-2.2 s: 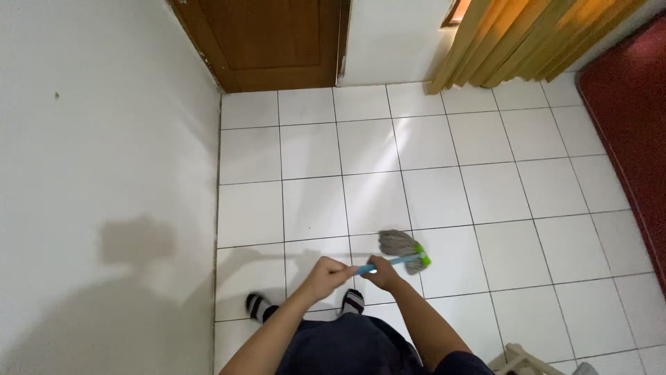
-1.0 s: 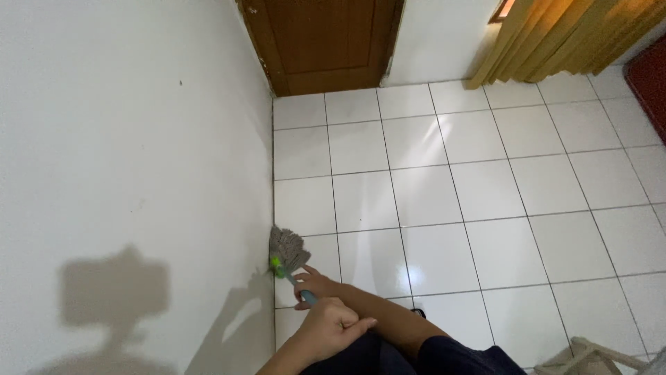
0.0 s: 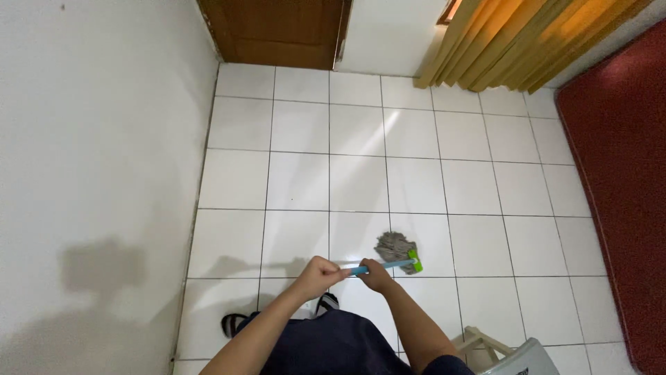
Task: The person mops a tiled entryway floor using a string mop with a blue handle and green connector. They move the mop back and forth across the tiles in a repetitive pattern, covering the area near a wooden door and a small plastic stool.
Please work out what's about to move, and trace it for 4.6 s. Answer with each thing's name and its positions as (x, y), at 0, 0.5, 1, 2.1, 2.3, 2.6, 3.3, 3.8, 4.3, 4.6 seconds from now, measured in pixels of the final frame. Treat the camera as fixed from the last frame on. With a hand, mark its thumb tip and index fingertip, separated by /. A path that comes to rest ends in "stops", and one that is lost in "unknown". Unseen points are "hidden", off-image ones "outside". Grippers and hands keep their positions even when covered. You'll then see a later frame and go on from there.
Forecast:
string mop with blue handle: (400, 261) (324, 259) (165, 301) (399, 301) (400, 301) (326, 297) (204, 284) (348, 262) (389, 255) (336, 238)
left hand: (350, 275)/(324, 285) (316, 320)/(283, 338) outside (359, 337)/(339, 347) (352, 340)/(326, 353) (305, 359)/outside outside (296, 306)/(265, 315) (344, 279)/(311, 293) (304, 274)/(272, 293)
right hand: (356, 274)/(359, 269) (293, 287)/(301, 288) (185, 326)/(193, 329) (360, 303)/(365, 309) (355, 312)/(357, 310) (294, 319)/(292, 316) (214, 321)/(223, 316) (313, 283)/(318, 276) (340, 271)/(344, 272) (292, 269)/(309, 272)

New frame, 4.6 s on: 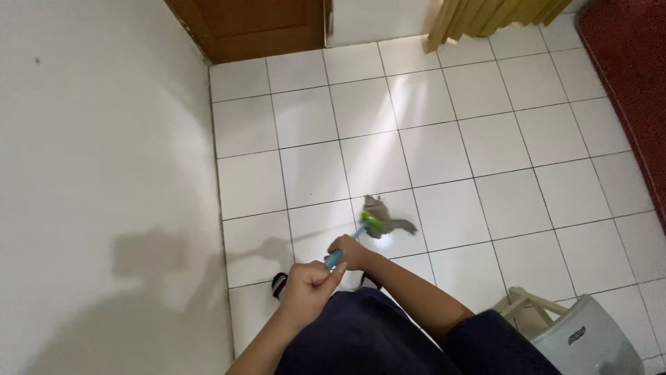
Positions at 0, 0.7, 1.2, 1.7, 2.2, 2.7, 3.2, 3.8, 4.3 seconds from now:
string mop with blue handle: (366, 224) (205, 232) (327, 204) (421, 193) (319, 195) (196, 208) (301, 191) (406, 185) (354, 170)
left hand: (342, 270)/(313, 295) (274, 294)/(244, 310) (301, 246)/(289, 256) (368, 206)/(353, 228) (298, 223)/(272, 245) (273, 259)/(238, 275) (294, 229)/(266, 238) (361, 217)/(337, 225) (325, 194)/(296, 210)
right hand: (324, 261)/(342, 261) (235, 278)/(248, 271) (316, 237)/(327, 238) (371, 223)/(378, 220) (297, 244)/(288, 232) (219, 258)/(234, 249) (294, 229)/(300, 228) (367, 220)/(370, 218) (325, 215)/(326, 212)

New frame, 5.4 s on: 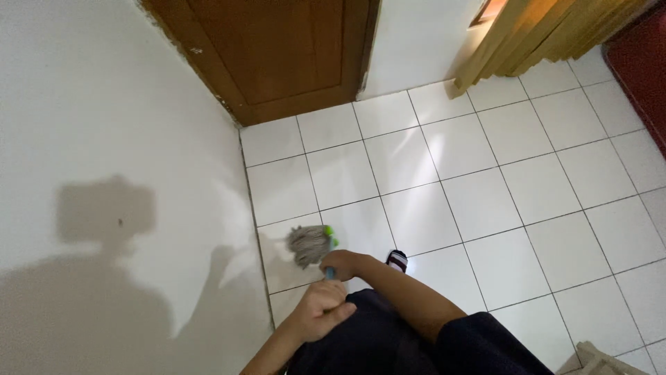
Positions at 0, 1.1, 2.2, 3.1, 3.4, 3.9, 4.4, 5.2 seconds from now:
string mop with blue handle: (324, 243) (425, 202) (315, 206) (449, 180) (404, 175) (252, 180) (334, 162) (433, 142)
left hand: (355, 306)/(327, 318) (421, 234)/(398, 259) (327, 260)/(297, 271) (413, 195)/(397, 211) (363, 198)/(342, 220) (335, 206)/(307, 222) (346, 174)/(322, 185) (390, 157)/(366, 171)
right hand: (332, 281)/(330, 276) (389, 247)/(382, 241) (318, 249)/(317, 244) (401, 217)/(405, 214) (358, 225)/(361, 221) (265, 215)/(274, 213) (335, 205)/(339, 207) (387, 189)/(386, 185)

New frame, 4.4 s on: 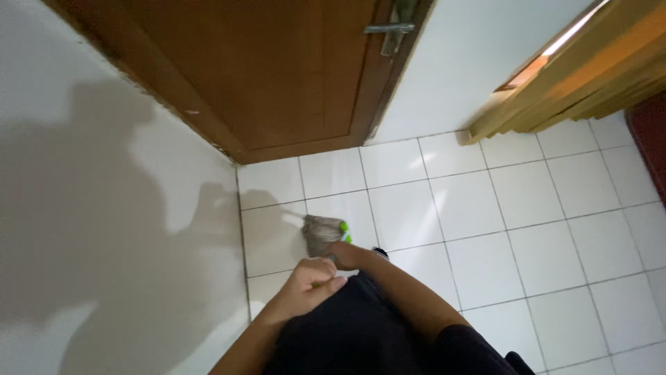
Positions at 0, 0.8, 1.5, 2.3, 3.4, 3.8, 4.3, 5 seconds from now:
string mop with blue handle: (333, 233) (442, 217) (234, 194) (388, 177) (297, 211) (238, 237) (373, 220) (425, 227)
left hand: (343, 280)/(315, 290) (394, 245)/(366, 257) (293, 253)/(261, 276) (382, 222)/(358, 235) (282, 282)/(255, 309) (312, 316)/(283, 326) (369, 265)/(346, 277) (387, 287)/(359, 303)
right hand: (329, 265)/(333, 267) (386, 246)/(386, 243) (238, 243)/(248, 239) (360, 217)/(369, 215) (270, 270)/(284, 266) (255, 291)/(267, 281) (352, 249)/(353, 250) (369, 257)/(379, 261)

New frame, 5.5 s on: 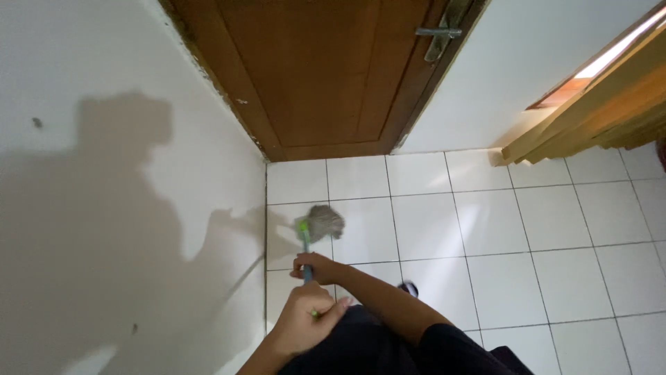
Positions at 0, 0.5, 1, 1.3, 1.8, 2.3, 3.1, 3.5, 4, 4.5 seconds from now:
string mop with blue handle: (307, 233) (316, 241) (448, 251) (482, 262) (394, 262) (287, 285) (464, 288) (474, 297) (344, 284) (304, 309)
left hand: (347, 303)/(320, 324) (365, 316)/(335, 326) (433, 288)/(414, 298) (433, 294)/(416, 303) (366, 323)/(340, 337) outside (454, 357)/(428, 363) (435, 339)/(410, 351) (352, 370)/outside outside
right hand: (293, 278)/(299, 275) (314, 281)/(326, 278) (413, 269)/(414, 270) (424, 274)/(433, 279) (345, 287)/(354, 290) (293, 327)/(305, 320) (418, 307)/(428, 312) (412, 306)/(421, 309) (310, 319)/(317, 315) (297, 347)/(313, 341)

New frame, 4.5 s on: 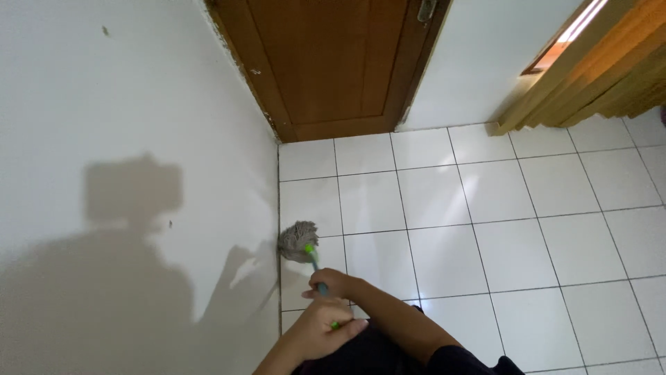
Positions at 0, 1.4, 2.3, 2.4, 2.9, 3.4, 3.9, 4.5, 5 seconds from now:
string mop with blue handle: (310, 253) (421, 256) (363, 268) (389, 278) (449, 274) (452, 267) (313, 272) (381, 290) (494, 293)
left hand: (364, 324)/(335, 337) (352, 305)/(329, 322) (393, 307)/(354, 323) (427, 327)/(383, 341) (472, 326)/(447, 345) (416, 321)/(388, 340) (376, 354)/(347, 374) outside (476, 338)/(446, 352)
right hand: (305, 299)/(320, 295) (430, 246)/(398, 242) outside (416, 300)/(408, 278) (421, 295)/(423, 297) (391, 287)/(404, 292) (311, 297)/(307, 292) (368, 329)/(376, 325) (441, 309)/(443, 304)

